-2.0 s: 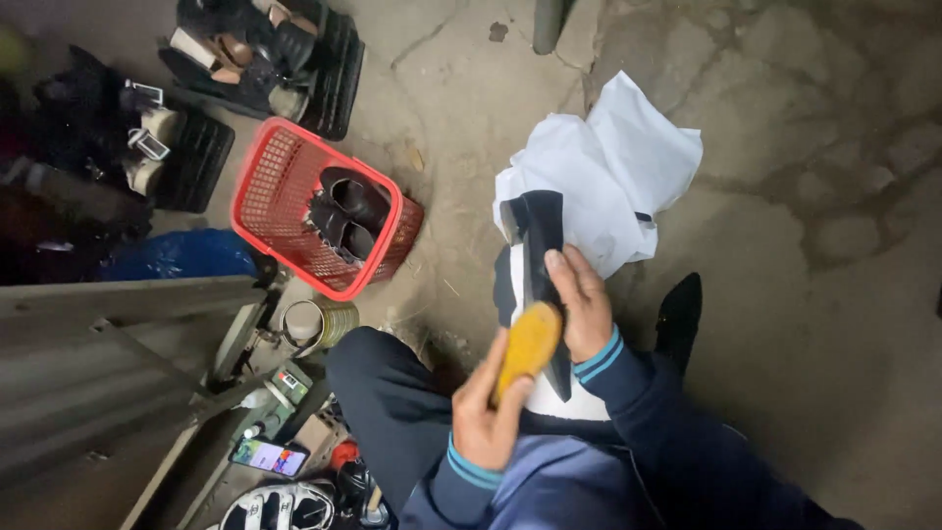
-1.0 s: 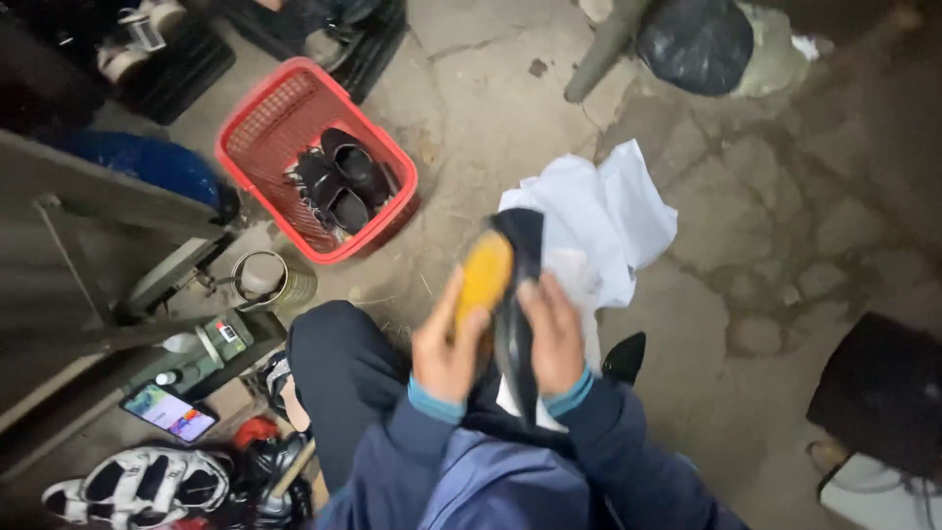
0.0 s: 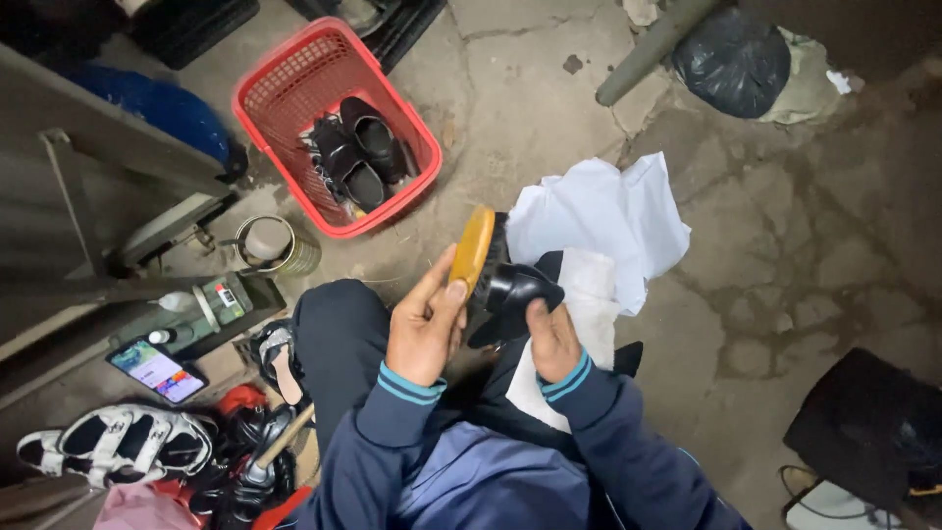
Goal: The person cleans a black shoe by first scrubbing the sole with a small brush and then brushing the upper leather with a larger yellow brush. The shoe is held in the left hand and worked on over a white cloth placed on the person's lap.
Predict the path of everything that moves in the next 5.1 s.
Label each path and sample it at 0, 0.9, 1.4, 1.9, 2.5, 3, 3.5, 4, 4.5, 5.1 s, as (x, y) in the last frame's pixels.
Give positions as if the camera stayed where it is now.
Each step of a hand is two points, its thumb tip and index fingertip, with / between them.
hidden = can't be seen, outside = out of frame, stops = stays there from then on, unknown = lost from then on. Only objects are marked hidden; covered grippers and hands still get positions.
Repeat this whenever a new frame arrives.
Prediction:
black pointed heeled shoe with buckle strap: (509, 297) (578, 281) (600, 317) (591, 337) (605, 352) (671, 317) (630, 326) (590, 309) (610, 329) (603, 333)
yellow wooden shoe brush: (475, 255) (559, 316) (546, 278) (525, 260) (542, 285) (514, 271) (466, 270) (534, 285) (558, 264) (558, 255)
white towel: (574, 327) (574, 327) (574, 327) (574, 327) (574, 327) (574, 327) (538, 337) (550, 360) stops
left hand: (460, 291)/(455, 258) (544, 343)/(532, 293) (537, 304)/(521, 262) (525, 291)/(508, 256) (527, 301)/(519, 255) (544, 312)/(504, 250) (478, 306)/(468, 273) (530, 301)/(520, 260) (547, 293)/(547, 250) (559, 273)/(551, 242)
right hand: (569, 284)/(531, 276) (620, 333)/(609, 335) (642, 372)/(625, 356) (630, 402)/(622, 380) (624, 419)/(649, 426) (682, 402)/(695, 391) (639, 415)/(664, 425) (586, 381)/(606, 366) (603, 392)/(650, 340) (615, 383)/(639, 334)

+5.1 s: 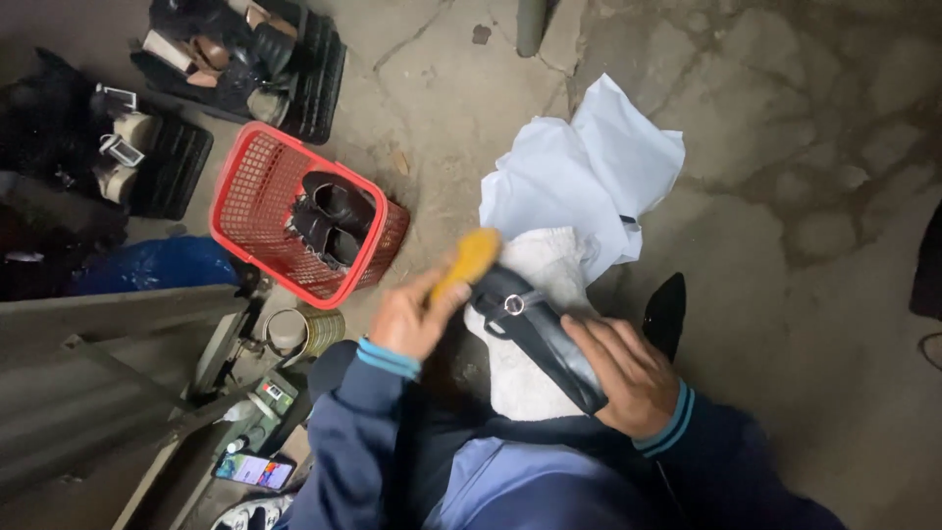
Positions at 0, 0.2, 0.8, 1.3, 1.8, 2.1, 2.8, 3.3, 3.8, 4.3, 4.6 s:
black pointed heeled shoe with buckle strap: (536, 327) (532, 324) (545, 308) (535, 270) (536, 260) (516, 264) (526, 258) (521, 267) (499, 261) (508, 282) (523, 285)
yellow wooden shoe brush: (465, 266) (471, 266) (467, 275) (543, 344) (568, 335) (547, 334) (559, 344) (553, 355) (526, 344) (511, 354) (499, 325)
left hand: (469, 286)/(458, 256) (480, 294)/(469, 273) (475, 302)/(463, 271) (521, 362)/(507, 320) (540, 366)/(529, 329) (538, 377)/(522, 328) (527, 371)/(520, 331) (519, 377)/(515, 332) (509, 373)/(488, 325) (507, 385)/(486, 338) (507, 374)/(494, 331)
right hand: (574, 369)/(564, 317) (581, 365)/(557, 317) (575, 363)/(586, 296) (611, 300)/(567, 278) (643, 299)/(573, 275) (619, 291)/(556, 270) (609, 303)/(572, 282) (590, 306)/(565, 303) (552, 296)/(526, 309) (564, 306)/(541, 296) (582, 302)/(550, 294)

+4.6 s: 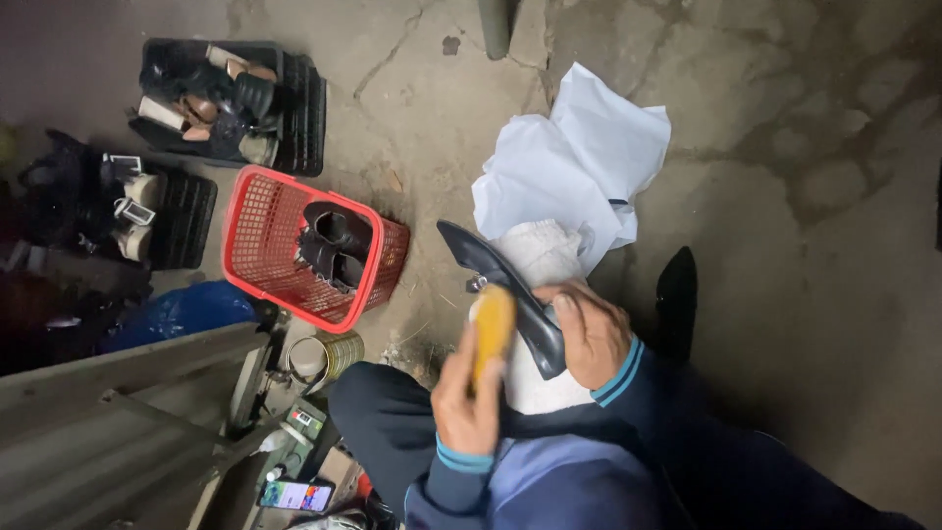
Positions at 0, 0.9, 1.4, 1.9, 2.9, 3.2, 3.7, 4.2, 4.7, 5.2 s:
black pointed heeled shoe with buckle strap: (509, 291) (547, 335) (577, 334) (586, 325) (579, 294) (565, 295) (559, 296) (517, 291) (505, 281) (477, 292)
yellow wooden shoe brush: (492, 333) (503, 323) (513, 321) (490, 310) (468, 293) (465, 290) (490, 312) (474, 334) (504, 394) (484, 366)
left hand: (505, 380)/(488, 339) (486, 352)/(466, 310) (496, 348)/(482, 309) (491, 335)/(470, 298) (482, 326)/(468, 292) (480, 326)/(466, 297) (510, 366)/(502, 334) (501, 384)/(466, 343) (512, 420)/(479, 383) (498, 404)/(468, 363)
right hand: (567, 300)/(538, 296) (592, 340)/(571, 335) (635, 334)/(614, 335) (642, 313)/(619, 323) (634, 303)/(589, 318) (613, 317)/(563, 321) (607, 296)/(555, 306) (549, 304)/(515, 302) (536, 289)/(512, 284) (548, 304)/(523, 315)

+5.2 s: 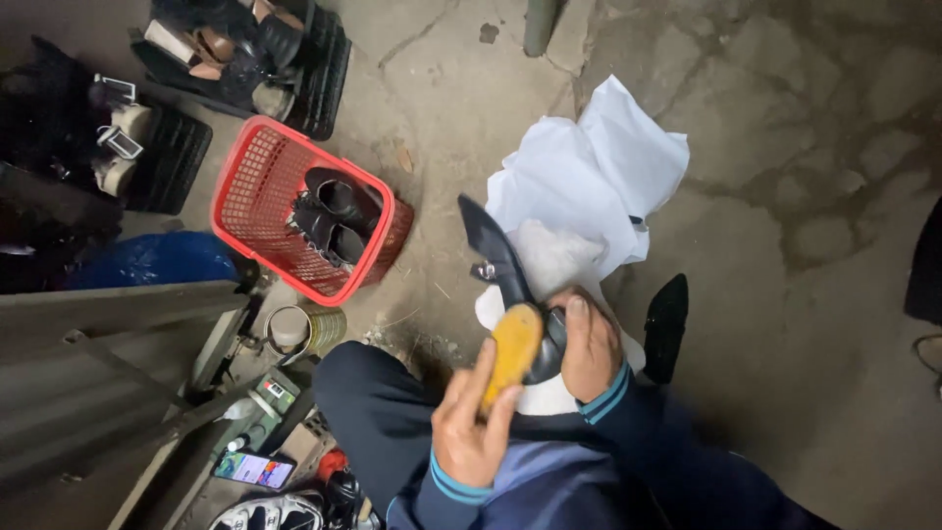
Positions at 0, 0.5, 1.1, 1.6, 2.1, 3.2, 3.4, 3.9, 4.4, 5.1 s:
black pointed heeled shoe with buckle strap: (508, 280) (540, 311) (558, 333) (566, 344) (573, 341) (587, 304) (585, 307) (598, 300) (591, 300) (579, 304)
yellow wooden shoe brush: (511, 355) (512, 320) (521, 309) (470, 290) (471, 278) (503, 292) (507, 300) (516, 302) (518, 317) (572, 370)
left hand: (520, 396)/(495, 350) (523, 367)/(506, 323) (526, 355)/(510, 307) (483, 325)/(467, 288) (485, 309)/(471, 282) (503, 313)/(484, 275) (497, 323)/(483, 286) (510, 329)/(494, 289) (529, 351)/(508, 311) (561, 399)/(542, 357)
right hand: (583, 302)/(549, 310) (613, 304)/(569, 314) (617, 319)/(583, 330) (629, 328)/(607, 349) (635, 324)/(615, 347) (650, 297)/(621, 342) (644, 307)/(607, 342) (647, 317)/(597, 329) (635, 314)/(582, 332) (646, 322)/(584, 348)

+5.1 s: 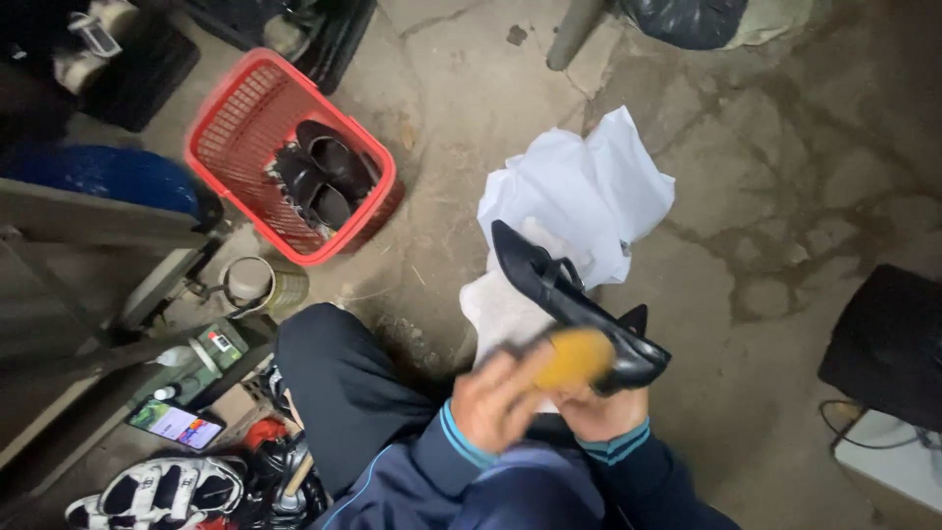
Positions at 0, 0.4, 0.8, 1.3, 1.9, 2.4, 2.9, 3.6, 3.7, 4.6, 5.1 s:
black pointed heeled shoe with buckle strap: (571, 303) (573, 312) (581, 327) (581, 327) (550, 369) (522, 292) (537, 275) (556, 256) (557, 263) (581, 285) (580, 286)
yellow wooden shoe brush: (565, 361) (477, 279) (512, 309) (506, 300) (483, 299) (530, 344) (528, 337) (518, 348) (500, 326) (494, 327) (496, 317)
left hand: (548, 388)/(539, 344) (485, 317)/(467, 281) (499, 331)/(485, 291) (492, 323)/(484, 287) (478, 327)/(477, 290) (507, 368)/(510, 320) (519, 369)/(519, 324) (507, 369)/(504, 326) (499, 357)/(494, 316) (496, 351)/(488, 310) (497, 343)/(490, 300)
right hand: (630, 331)/(569, 345) (630, 332)/(577, 347) (660, 320)/(607, 375) (656, 323)/(607, 357) (616, 358)/(578, 360) (625, 315)/(560, 310) (626, 315)/(564, 296) (542, 347)/(555, 293) (534, 349)/(550, 294) (543, 348)/(565, 303) (541, 348)/(561, 297)

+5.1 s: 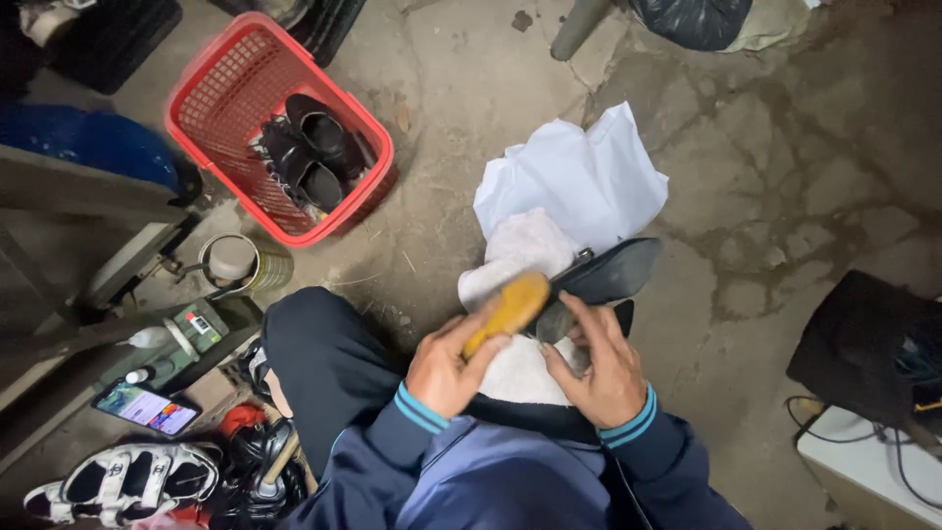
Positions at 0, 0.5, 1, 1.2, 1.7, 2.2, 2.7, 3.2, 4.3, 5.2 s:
black pointed heeled shoe with buckle strap: (592, 284) (591, 293) (569, 296) (574, 312) (583, 331) (573, 329) (573, 325) (585, 326) (572, 321) (568, 285)
yellow wooden shoe brush: (508, 312) (496, 296) (496, 273) (508, 270) (516, 270) (500, 266) (502, 256) (518, 280) (505, 258) (546, 317)
left hand: (508, 339)/(502, 294) (500, 325)/(489, 281) (506, 300)/(493, 264) (512, 296)/(502, 257) (521, 296)/(506, 253) (513, 300)/(500, 262) (516, 292)/(505, 263) (525, 313)/(516, 275) (518, 293)/(509, 254) (542, 341)/(538, 295)
right hand: (549, 345)/(572, 294) (554, 323)/(571, 272) (549, 285)/(574, 256) (551, 276)/(576, 256) (562, 294)/(577, 248) (562, 279)/(575, 248) (565, 279)/(575, 252) (580, 273)/(581, 253) (569, 283)/(580, 257) (581, 259)/(594, 240)

